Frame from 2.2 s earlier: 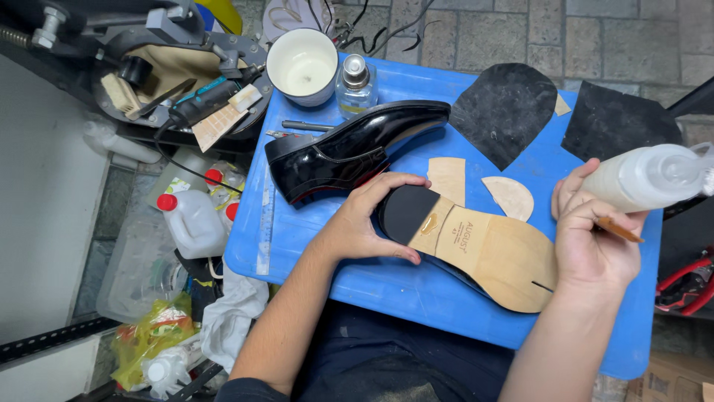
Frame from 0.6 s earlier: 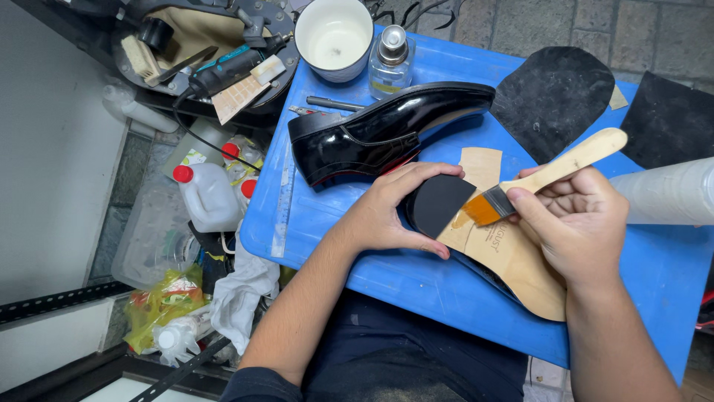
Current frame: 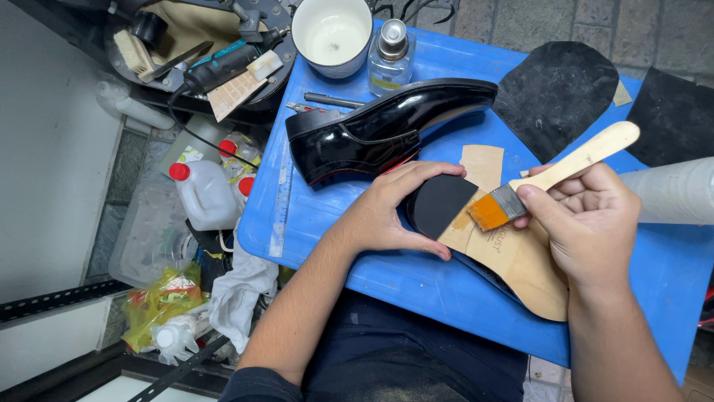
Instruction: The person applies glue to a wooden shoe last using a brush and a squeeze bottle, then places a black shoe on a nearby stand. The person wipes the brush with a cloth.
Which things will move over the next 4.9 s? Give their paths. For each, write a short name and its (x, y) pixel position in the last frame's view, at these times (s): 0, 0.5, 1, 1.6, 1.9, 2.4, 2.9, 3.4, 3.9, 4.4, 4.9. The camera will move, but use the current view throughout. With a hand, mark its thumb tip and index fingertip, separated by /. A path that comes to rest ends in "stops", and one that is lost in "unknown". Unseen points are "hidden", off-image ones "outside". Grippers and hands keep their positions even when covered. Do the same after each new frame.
wooden brush with orange bristles: (553, 175) (568, 168) (571, 167) (579, 170) (543, 230) (504, 257) (511, 281) (528, 255) (545, 269) (536, 268) (542, 258)
left hand: (446, 263)/(458, 171) (446, 263)/(458, 171) (445, 262)/(457, 171) (444, 263)/(456, 171) (446, 262)/(456, 170) (446, 261)/(456, 170) (438, 259)/(452, 150) (437, 246)/(450, 146) stops
right hand: (526, 184)/(539, 168) (535, 175)/(552, 163) (543, 173)/(558, 166) (545, 180)/(564, 167) (514, 212)/(533, 202) (495, 251)/(497, 231) (485, 267)/(485, 244) (488, 242)/(501, 228) (492, 251)/(509, 235) (500, 255)/(512, 240) (505, 249)/(517, 231)

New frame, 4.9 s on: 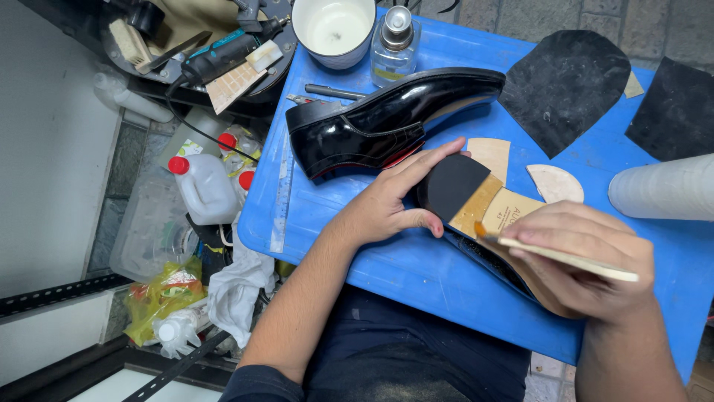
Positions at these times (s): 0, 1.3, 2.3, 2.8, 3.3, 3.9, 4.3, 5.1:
wooden brush with orange bristles: (553, 255) (527, 262) (537, 254) (561, 250) (544, 255) (575, 240) (587, 216) (572, 214)
right hand: (514, 245)/(528, 227) (490, 249)/(500, 233) (506, 250)/(509, 233) (509, 246)/(516, 230) (521, 266)/(512, 241) (528, 239)/(532, 223) (542, 208)/(549, 198) (532, 207)/(538, 200)

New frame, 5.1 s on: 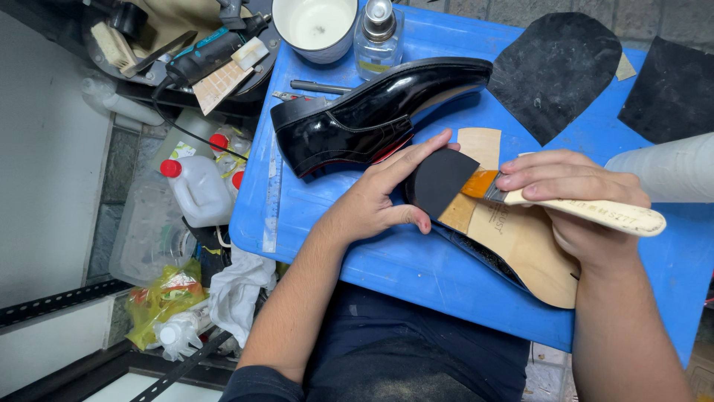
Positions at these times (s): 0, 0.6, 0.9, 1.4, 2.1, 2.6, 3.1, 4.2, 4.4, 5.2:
black dress shoe with tan sole: (494, 228) (496, 228) (497, 228) (498, 227) (509, 231) (511, 232) (504, 231) (489, 233) (489, 233) (498, 234)
wooden brush with orange bristles: (561, 203) (563, 194) (574, 204) (571, 202) (573, 207) (589, 194) (585, 211) (541, 247) (527, 258) (546, 231)
right hand: (520, 197)/(526, 190) (534, 182)/(537, 176) (538, 193)/(540, 184) (531, 192)/(536, 181) (548, 207)/(546, 195) (556, 186)/(560, 179) (545, 212)/(542, 197) (512, 257)/(498, 231) (517, 266)/(493, 243) (516, 235)/(512, 220)

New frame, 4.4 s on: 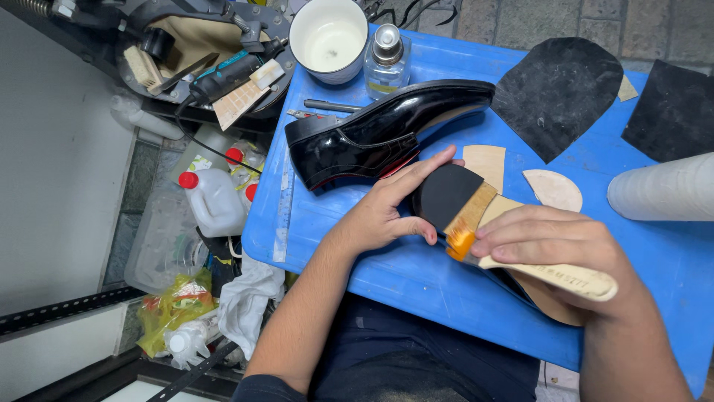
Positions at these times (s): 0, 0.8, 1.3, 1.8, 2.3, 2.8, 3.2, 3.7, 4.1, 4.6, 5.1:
black dress shoe with tan sole: (494, 243) (503, 244) (503, 244) (509, 243) (509, 244) (516, 240) (515, 241) (513, 240) (514, 239) (515, 240) (508, 236)
wooden brush with orange bristles: (530, 267) (549, 241) (556, 233) (617, 178) (620, 174) (622, 171) (630, 175) (629, 174) (620, 175) (609, 177) (617, 198)
left hand: (439, 251)/(450, 147) (442, 250)/(454, 147) (441, 251)/(452, 148) (461, 281)/(461, 181) (507, 282)/(494, 207) (532, 315)/(516, 215) (534, 289)/(505, 190) (512, 303)/(504, 203) (466, 227)/(437, 148) (510, 205)/(509, 176) (474, 239)/(464, 135)
right hand: (520, 274)/(497, 252) (519, 245)/(516, 230) (532, 239)/(525, 227) (598, 193)/(603, 187) (609, 187)/(611, 177) (619, 184)/(613, 176) (632, 184)/(621, 179) (634, 185)/(621, 180) (619, 181)/(613, 175) (592, 184)/(606, 178) (601, 191)/(619, 192)

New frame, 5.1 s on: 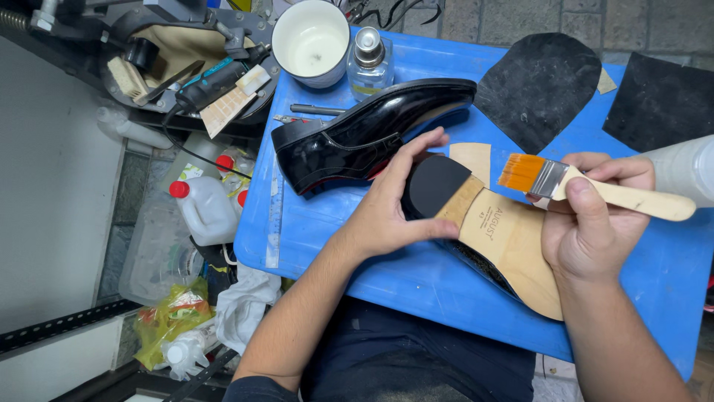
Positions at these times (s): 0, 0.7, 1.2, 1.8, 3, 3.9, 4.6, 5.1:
black dress shoe with tan sole: (489, 232) (458, 218) (458, 215) (468, 220) (452, 248) (652, 335) outside outside
black dress shoe with tan sole: (367, 133) (367, 133) (367, 133) (367, 133) (367, 133) (367, 133) (367, 133) (324, 129)
wooden brush with orange bristles: (594, 190) (628, 203) (570, 186) (570, 191) (604, 243) (587, 239) stops
left hand: (456, 236)/(441, 135) (413, 255)/(396, 172) (421, 202)/(407, 145) (473, 183)/(481, 138) (376, 276)/(382, 231) (506, 364)/(475, 241) (498, 267)/(507, 231) (262, 120)/(262, 115)
right hand: (578, 184)/(596, 184) (631, 186)/(633, 191) (570, 174)/(568, 176) (571, 184)/(567, 184) (589, 288)/(595, 241) outside outside outside

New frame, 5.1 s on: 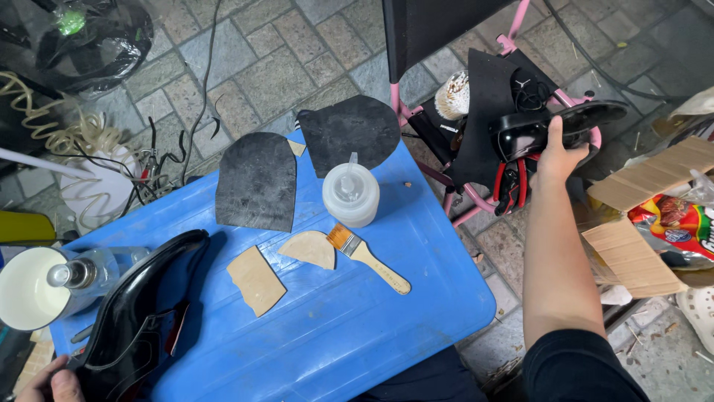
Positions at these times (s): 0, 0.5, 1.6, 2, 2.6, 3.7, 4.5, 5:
black dress shoe with tan sole: (552, 127) (555, 116) (587, 132) (587, 132) (587, 132) hidden hidden hidden
black dress shoe with tan sole: (136, 318) (143, 321) (432, 338) (556, 282) (533, 200) (469, 160) hidden hidden
wooden brush with orange bristles: (368, 258) (368, 258) (368, 258) (368, 258) (368, 258) (368, 258) (299, 312) (276, 331)
left hand: (62, 364)/(68, 353) (44, 374)/(63, 360) (344, 366)/(287, 278) (507, 273)/(459, 213) (429, 383)/(419, 342) (217, 370)/(211, 365) outside outside
right hand: (562, 105)/(601, 110) (556, 107)/(596, 112) (534, 370)/(507, 245) (652, 307)/(602, 263) (577, 207)/(558, 204) (512, 174)/(502, 177) (304, 309)/(303, 306) (294, 331)/(288, 319)

